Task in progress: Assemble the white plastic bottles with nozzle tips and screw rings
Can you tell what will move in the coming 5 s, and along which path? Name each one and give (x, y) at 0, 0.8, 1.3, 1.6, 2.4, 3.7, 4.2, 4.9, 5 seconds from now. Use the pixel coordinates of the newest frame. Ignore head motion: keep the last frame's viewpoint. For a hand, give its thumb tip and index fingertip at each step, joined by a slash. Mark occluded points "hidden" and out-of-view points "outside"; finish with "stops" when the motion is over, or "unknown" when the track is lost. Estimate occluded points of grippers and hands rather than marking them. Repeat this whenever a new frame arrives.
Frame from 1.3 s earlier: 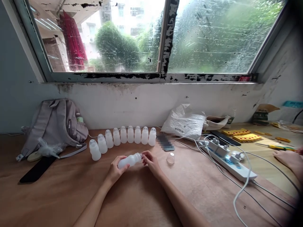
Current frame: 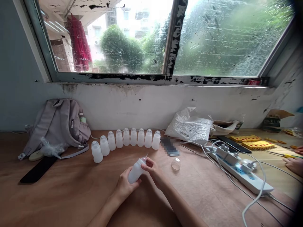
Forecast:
white plastic bottle: (135, 173) (135, 172) (131, 168) (133, 169) (134, 172) (140, 184) (141, 182) (97, 168) (90, 165)
white screw ring with nozzle tip: (142, 162) (142, 163) (137, 162) (139, 163) (140, 166) (147, 177) (147, 176) (94, 159) (88, 157)
clear dome cap: (176, 165) (176, 165) (157, 161) (146, 158) (143, 164) (151, 173) (151, 174) (94, 157) (87, 155)
left hand: (140, 178)/(138, 170) (137, 178)/(135, 168) (132, 173)/(130, 163) (133, 175)/(132, 163) (134, 177)/(134, 164) (143, 191)/(143, 176) (143, 190)/(142, 174) (99, 171)/(94, 163) (93, 168)/(87, 162)
right hand: (143, 165)/(142, 161) (144, 161)/(144, 157) (164, 155)/(165, 152) (150, 157)/(149, 153) (145, 163)/(144, 160) (147, 161)/(145, 167) (147, 163)/(141, 164) (150, 155)/(146, 158) (150, 156)/(145, 159)

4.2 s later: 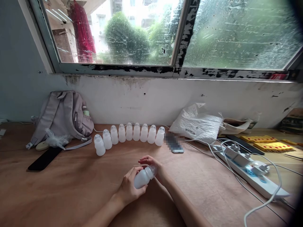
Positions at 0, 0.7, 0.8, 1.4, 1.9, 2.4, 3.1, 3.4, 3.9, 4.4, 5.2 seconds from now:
white plastic bottle: (143, 178) (99, 161) (92, 158) (90, 154) stops
white screw ring with nozzle tip: (149, 172) (97, 152) (90, 150) hidden hidden hidden hidden hidden hidden hidden hidden
clear dome cap: (153, 170) (96, 151) (89, 148) (88, 144) stops
white plastic bottle: (160, 137) (160, 137) (160, 137) (160, 137) (160, 137) (159, 140) (146, 170) (146, 176) (140, 170) (143, 167) (138, 168)
clear dome cap: (162, 129) (162, 129) (162, 129) (162, 129) (162, 129) (165, 134) (155, 164) (157, 162) (159, 158) (161, 154) (161, 154)
white screw ring: hidden hidden hidden hidden hidden hidden hidden (154, 165) (145, 157) (149, 159) (144, 153)
left hand: (145, 185)/(144, 170) (100, 164)/(97, 156) (95, 161)/(89, 154) (107, 162)/(101, 153) (133, 159)/(134, 156) (132, 161)/(136, 159) (150, 177)/(148, 163) (152, 173)/(151, 174) (139, 163)/(145, 165) (145, 173)/(143, 159) (137, 163)/(147, 166)
right hand: (149, 159)/(144, 160) (153, 152)/(148, 154) (152, 152)/(148, 155) (152, 152)/(148, 155) (154, 151)/(155, 145) (159, 137)/(163, 130) (152, 156)/(155, 163) (156, 155)/(158, 162) (160, 152)/(164, 148) (151, 155)/(150, 151) (150, 156)/(146, 155)

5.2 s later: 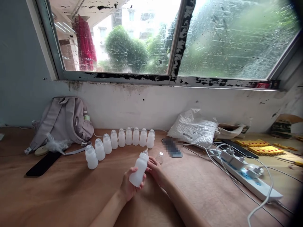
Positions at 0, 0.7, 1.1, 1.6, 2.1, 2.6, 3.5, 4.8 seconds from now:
white plastic bottle: (138, 172) (142, 176) (136, 167) (136, 164) (146, 161) (160, 143) (158, 140) (158, 140)
white screw ring: (144, 157) (149, 163) (149, 162) (147, 167) (147, 167) (147, 167) (138, 167) (118, 159)
clear nozzle tip: (146, 151) (152, 160) (152, 160) (149, 164) (148, 165) (147, 166) hidden (137, 158)
left hand: (137, 167)/(147, 170) (140, 172)/(147, 175) (136, 164)/(140, 166) (137, 164)/(135, 158) (145, 173)/(137, 159) (143, 173)/(138, 161) (138, 173)/(138, 162) (119, 160)/(117, 155)
right hand: (150, 160)/(146, 159) (154, 157)/(152, 159) (152, 159)/(150, 160) (149, 162)/(148, 158) (148, 163)/(150, 155) (160, 144)/(162, 139) (139, 165)/(141, 166) (136, 158)/(137, 157)

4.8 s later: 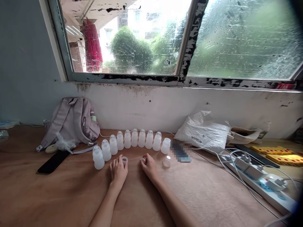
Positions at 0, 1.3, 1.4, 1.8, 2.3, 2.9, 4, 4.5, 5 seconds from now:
white plastic bottle: (157, 142) (155, 149) (152, 154) (143, 167) (146, 172) (144, 180) (146, 176) (143, 179) (135, 173)
clear dome cap: (159, 134) (162, 146) (160, 147) (145, 152) (150, 151) (163, 146) (162, 161) stops
white screw ring: hidden hidden hidden hidden hidden (150, 165) (146, 160) (145, 160) (139, 156)
clear nozzle tip: hidden hidden hidden hidden hidden (152, 159) (146, 154) (146, 155) (140, 150)
left hand: (125, 162)/(123, 156) (137, 165)/(138, 157) (144, 170)/(139, 157) (148, 171)/(145, 165) (148, 169)/(152, 171) (142, 172)/(153, 174) (150, 174)/(151, 174) (147, 176)/(148, 177) (133, 168)/(141, 171)
right hand: (142, 160)/(143, 159) (158, 146)/(161, 141) (157, 147)/(158, 142) (141, 150)/(141, 150) (148, 145)/(148, 149) (164, 139)/(162, 140) (153, 147)/(151, 146) (138, 158)/(142, 160) (147, 151)/(144, 150)

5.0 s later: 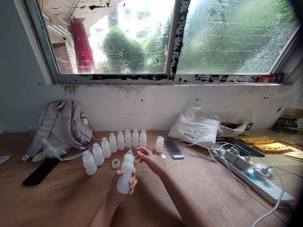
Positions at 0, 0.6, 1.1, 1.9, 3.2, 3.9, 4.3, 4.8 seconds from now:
white plastic bottle: (125, 176) (135, 183) (136, 182) (131, 164) (149, 143) stops
white screw ring: (129, 158) (141, 164) (142, 159) (140, 176) (132, 170) (131, 171) (132, 171) (123, 162)
clear nozzle tip: (130, 152) (143, 159) (143, 154) (140, 176) (133, 169) (134, 168) (134, 168) (142, 162)
left hand: (124, 171)/(132, 174) (136, 179)/(145, 180) (137, 178)/(144, 175) (135, 168)/(130, 159) (136, 174)/(134, 167) (133, 173)/(133, 167) (133, 171)/(133, 168) (123, 165)/(121, 156)
right hand: (138, 152)/(136, 151) (143, 153)/(141, 151) (144, 148)/(144, 145) (137, 155)/(136, 152) (152, 138)/(152, 137) (135, 167)/(134, 169) (136, 166)/(134, 167) (144, 163)/(141, 157)

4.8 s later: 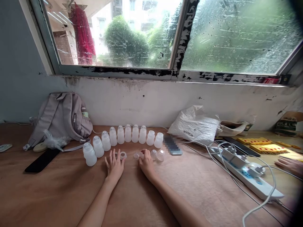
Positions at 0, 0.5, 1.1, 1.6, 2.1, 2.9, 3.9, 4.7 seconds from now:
white plastic bottle: (143, 135) (143, 135) (143, 135) (143, 135) (141, 148) (145, 183) (141, 169) (144, 182)
clear dome cap: (143, 127) (143, 127) (143, 127) (143, 127) (149, 143) (156, 155) hidden (168, 158)
right hand: (143, 158)/(140, 152) (144, 158)/(142, 154) (140, 157)/(139, 154) (144, 133)/(144, 127) (146, 147)/(148, 140) (164, 152)/(160, 150) (160, 152)/(159, 152) (145, 163)/(149, 168)

